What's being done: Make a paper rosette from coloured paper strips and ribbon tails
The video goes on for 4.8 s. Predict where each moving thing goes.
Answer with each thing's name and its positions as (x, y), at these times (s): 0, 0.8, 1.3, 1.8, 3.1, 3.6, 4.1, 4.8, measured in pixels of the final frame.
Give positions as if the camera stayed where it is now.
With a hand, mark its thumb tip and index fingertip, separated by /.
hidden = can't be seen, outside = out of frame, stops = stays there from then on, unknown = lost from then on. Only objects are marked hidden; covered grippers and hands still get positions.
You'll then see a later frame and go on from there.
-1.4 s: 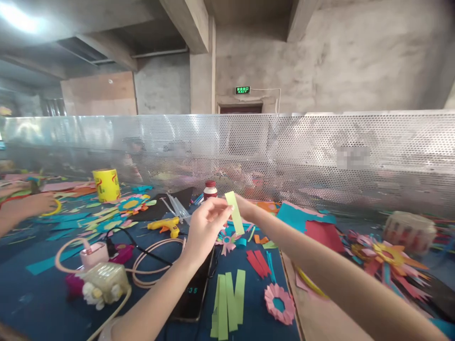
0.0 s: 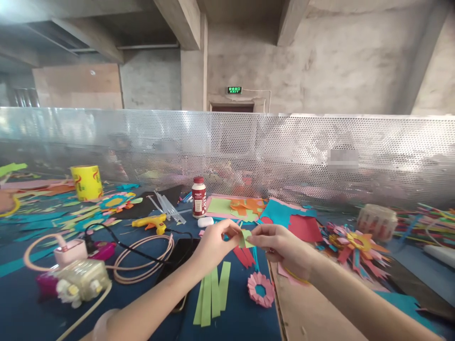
light green paper strip: (246, 239) (246, 239) (245, 240) (245, 240) (254, 242) (257, 254) (264, 259) (261, 252)
left hand: (241, 237)/(244, 237) (241, 238)/(239, 239) (243, 239)/(240, 241) (241, 239)/(241, 243) (249, 236)/(250, 232) (247, 240)/(245, 236) (257, 246)/(258, 245) (261, 254)/(255, 249)
right hand: (249, 240)/(256, 242) (247, 243)/(253, 249) (247, 243)/(253, 250) (247, 242)/(250, 249) (257, 242)/(253, 245) (275, 279)/(281, 243) (274, 260)/(266, 261) (269, 256)/(268, 258)

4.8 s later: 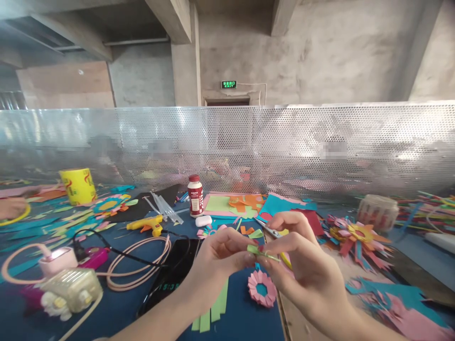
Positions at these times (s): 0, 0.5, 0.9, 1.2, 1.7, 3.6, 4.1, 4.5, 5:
light green paper strip: (259, 253) (261, 251) (259, 251) (254, 252) (255, 256) (263, 305) (266, 297) (269, 291) (254, 253)
left hand: (259, 255)/(252, 250) (259, 256)/(255, 251) (262, 261)/(259, 260) (256, 256)/(251, 255) (255, 261)/(250, 261) (263, 314)/(274, 297) unknown
right hand: (267, 258)/(266, 260) (267, 254)/(274, 263) (261, 249)/(270, 262) (272, 232)/(265, 236) (273, 238)/(269, 242) unknown

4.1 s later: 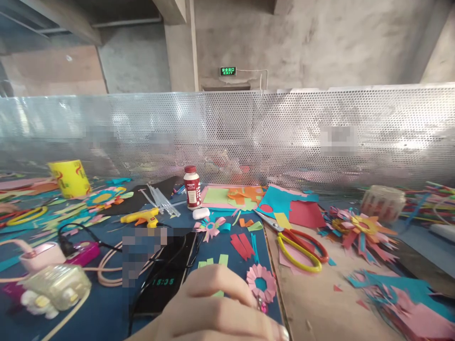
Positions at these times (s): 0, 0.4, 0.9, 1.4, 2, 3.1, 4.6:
light green paper strip: (266, 306) (269, 298) (252, 251) (249, 249) (248, 245) (253, 256) (253, 260)

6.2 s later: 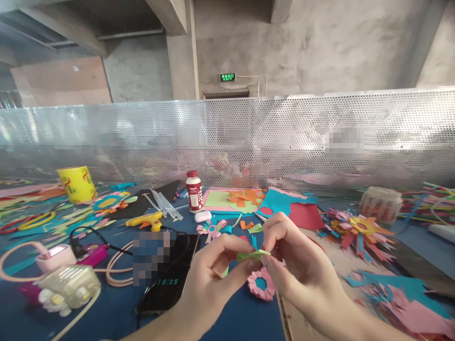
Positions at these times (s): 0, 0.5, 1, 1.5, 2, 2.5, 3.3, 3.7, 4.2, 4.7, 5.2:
light green paper strip: (252, 255) (264, 324) (264, 305) (261, 278) (262, 265) (262, 265) (257, 257) (246, 227) (246, 226) (250, 226) (249, 241)
left hand: (255, 262)/(253, 259) (265, 338)/(286, 320) (254, 310)/(277, 292) (253, 275)/(260, 257) (253, 261)/(251, 256) (254, 261)/(254, 257) (255, 257)/(251, 254) (241, 233)/(238, 232) (245, 232)/(248, 232) (223, 219)/(225, 221) (247, 242)/(248, 236)

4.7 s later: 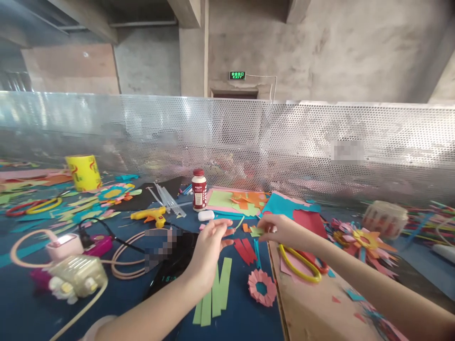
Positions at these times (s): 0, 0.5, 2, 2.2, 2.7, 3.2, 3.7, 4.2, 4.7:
light green paper strip: (256, 231) (258, 248) (260, 283) (262, 289) (260, 288) (260, 286) (260, 281) (267, 266) (274, 251)
left hand: (231, 222)/(232, 224) (256, 249)/(257, 243) (265, 293)/(270, 285) (269, 302)/(276, 293) (263, 298)/(273, 294) (263, 292)/(273, 291) (265, 286)/(271, 286) (274, 332)/(284, 317) (277, 334)/(250, 311)
right hand: (258, 239)/(259, 232) (261, 259)/(255, 252) (284, 293)/(283, 295) (280, 306)/(283, 291) (282, 298)/(280, 298) (283, 292)/(279, 295) (283, 290)/(279, 288) unknown

